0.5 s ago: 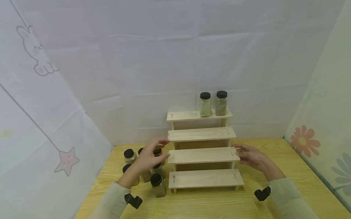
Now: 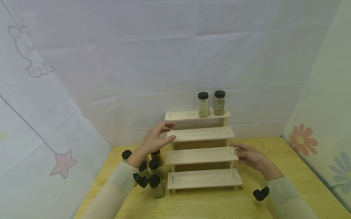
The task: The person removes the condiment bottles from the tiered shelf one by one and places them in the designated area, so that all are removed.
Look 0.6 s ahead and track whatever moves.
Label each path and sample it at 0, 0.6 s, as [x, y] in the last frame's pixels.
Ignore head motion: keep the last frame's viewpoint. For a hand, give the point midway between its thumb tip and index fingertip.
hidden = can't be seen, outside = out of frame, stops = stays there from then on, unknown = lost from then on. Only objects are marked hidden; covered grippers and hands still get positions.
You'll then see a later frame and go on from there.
left hand: [171, 131] [180, 114]

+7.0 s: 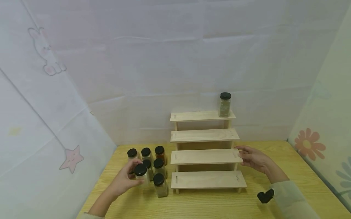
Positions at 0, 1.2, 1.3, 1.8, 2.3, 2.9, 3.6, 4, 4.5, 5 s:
black-lidded glass jar of pale seasoning: [143, 176] [145, 184] [145, 184] [146, 185] stops
left hand: [139, 172] [142, 179] [142, 180] [142, 181] [142, 181] [142, 182] [140, 175] [147, 158] [164, 139] [178, 126]

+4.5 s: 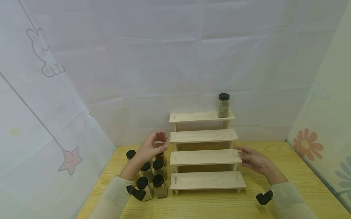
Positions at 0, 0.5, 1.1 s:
left hand: [163, 140] [177, 126] [188, 113]

